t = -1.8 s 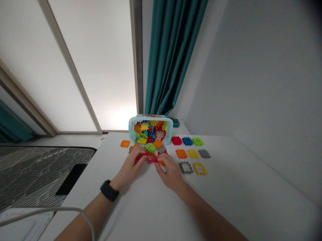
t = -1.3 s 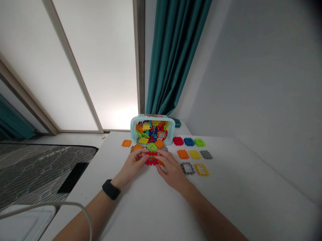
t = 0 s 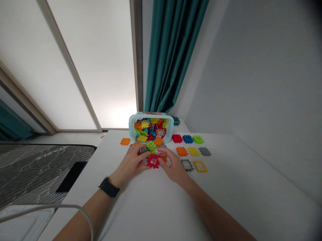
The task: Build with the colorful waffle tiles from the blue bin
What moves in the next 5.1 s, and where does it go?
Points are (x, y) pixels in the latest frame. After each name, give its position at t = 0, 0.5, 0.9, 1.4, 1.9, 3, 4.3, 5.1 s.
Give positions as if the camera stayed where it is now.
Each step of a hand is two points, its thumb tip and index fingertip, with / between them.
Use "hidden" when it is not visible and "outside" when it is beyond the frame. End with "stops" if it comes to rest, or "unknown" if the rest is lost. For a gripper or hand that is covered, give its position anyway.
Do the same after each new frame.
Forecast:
red window waffle tile: (153, 161) (155, 154) (153, 155) stops
left hand: (151, 167)/(152, 154) (151, 163)/(151, 149) (149, 162)/(150, 151) (149, 162)/(150, 150) (149, 162)/(150, 149) (149, 161)/(150, 148) (150, 158)/(151, 164) (152, 162)/(150, 157)
right hand: (159, 160)/(156, 151) (159, 154)/(159, 147) (158, 155)/(156, 151) (158, 163)/(154, 154) (158, 163)/(154, 154) (159, 162)/(155, 153) (160, 154)/(157, 158) (161, 160)/(155, 157)

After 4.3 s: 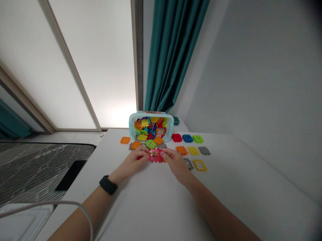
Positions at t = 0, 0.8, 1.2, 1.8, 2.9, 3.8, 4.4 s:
red window waffle tile: (156, 155) (154, 155) (153, 155) (154, 155) (187, 143) (179, 135) (179, 135)
left hand: (150, 156)/(151, 163) (152, 161)/(150, 156) (150, 162)/(150, 151) (152, 162)/(151, 151) (175, 161)/(175, 155) (172, 159)/(175, 155) (171, 159)/(175, 155)
right hand: (160, 152)/(157, 156) (161, 158)/(155, 156) (159, 162)/(155, 154) (160, 162)/(154, 156) (189, 148)/(186, 143) (181, 139)/(179, 136) (181, 140)/(179, 136)

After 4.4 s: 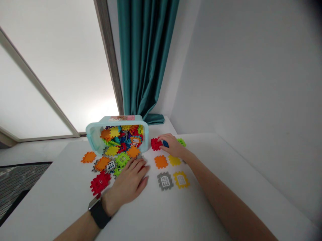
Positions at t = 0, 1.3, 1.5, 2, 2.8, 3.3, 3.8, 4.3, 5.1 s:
left hand: (146, 178)/(151, 171) (146, 177)/(151, 170) (147, 178)/(151, 171) (147, 178)/(151, 170) (147, 178)/(151, 171) (140, 170)/(144, 165) (121, 164)/(123, 158) (118, 166)/(121, 164) (119, 161)/(119, 160)
right hand: (160, 147)/(158, 143) (161, 149)/(158, 145) (160, 149)/(158, 145) (160, 148)/(158, 145) (161, 147)/(158, 145) (155, 157)/(151, 155) (143, 171)/(140, 170) stops

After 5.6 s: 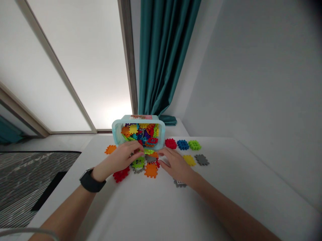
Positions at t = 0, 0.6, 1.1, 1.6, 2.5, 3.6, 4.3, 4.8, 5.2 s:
lime green window waffle tile: (147, 151) (148, 155) (144, 148) (147, 153) (153, 158) (154, 156) stops
solid orange waffle tile: (153, 155) (153, 173) stops
left hand: (144, 153)/(142, 155) (145, 153)/(145, 154) (141, 147)/(141, 147) (145, 152)/(144, 150) (149, 157)/(151, 149) (152, 162)/(150, 151) (152, 161)/(150, 148) (152, 162)/(151, 149) (153, 163)/(153, 151)
right hand: (160, 161)/(157, 157) (157, 162)/(156, 163) (156, 166)/(152, 165) (158, 163)/(153, 158) (160, 163)/(155, 158) (159, 162)/(156, 157) (163, 159)/(158, 156) (162, 160)/(157, 155) (163, 160)/(157, 160)

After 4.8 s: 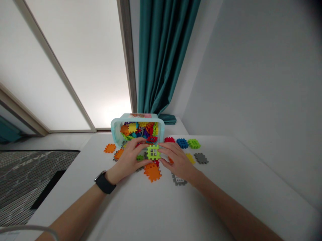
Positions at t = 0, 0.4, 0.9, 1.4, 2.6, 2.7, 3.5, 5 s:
lime green window waffle tile: (153, 153) (154, 154) (155, 155) (155, 156) (155, 155) (155, 155) (178, 145) (196, 142)
left hand: (151, 160)/(150, 148) (152, 162)/(152, 150) (150, 152)/(148, 158) (150, 152)/(148, 159) (154, 163)/(150, 150) (154, 163)/(151, 150) (166, 164)/(168, 157) (178, 171)/(181, 163)
right hand: (161, 158)/(157, 153) (163, 159)/(156, 158) (160, 152)/(157, 151) (160, 152)/(158, 154) (159, 161)/(156, 157) (160, 161)/(156, 156) (183, 152)/(179, 146) (200, 147)/(197, 141)

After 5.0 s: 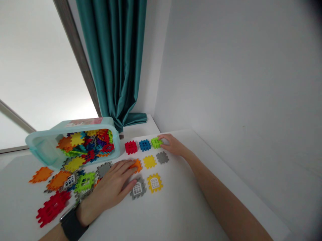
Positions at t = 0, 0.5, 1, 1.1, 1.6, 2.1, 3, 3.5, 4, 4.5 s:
solid orange waffle tile: (106, 191) (106, 191) (106, 191) (106, 191) (106, 191) (106, 191) (106, 191) (106, 191) (105, 191) (100, 193)
left hand: (134, 182)/(139, 171) (135, 181)/(139, 171) (134, 182)/(139, 171) (135, 182)/(139, 171) (135, 182)/(139, 171) (134, 181)/(139, 169) (91, 187)/(97, 182) (95, 212)/(96, 191) (101, 207)/(99, 192) (91, 207)/(91, 191)
right hand: (162, 146)/(158, 141) (162, 145)/(158, 140) (162, 146)/(158, 141) (162, 146)/(158, 141) (161, 145)/(158, 140) (154, 152)/(149, 148) (125, 172)/(118, 170) (111, 198)/(99, 191) (111, 200)/(104, 195) (105, 204)/(95, 199)

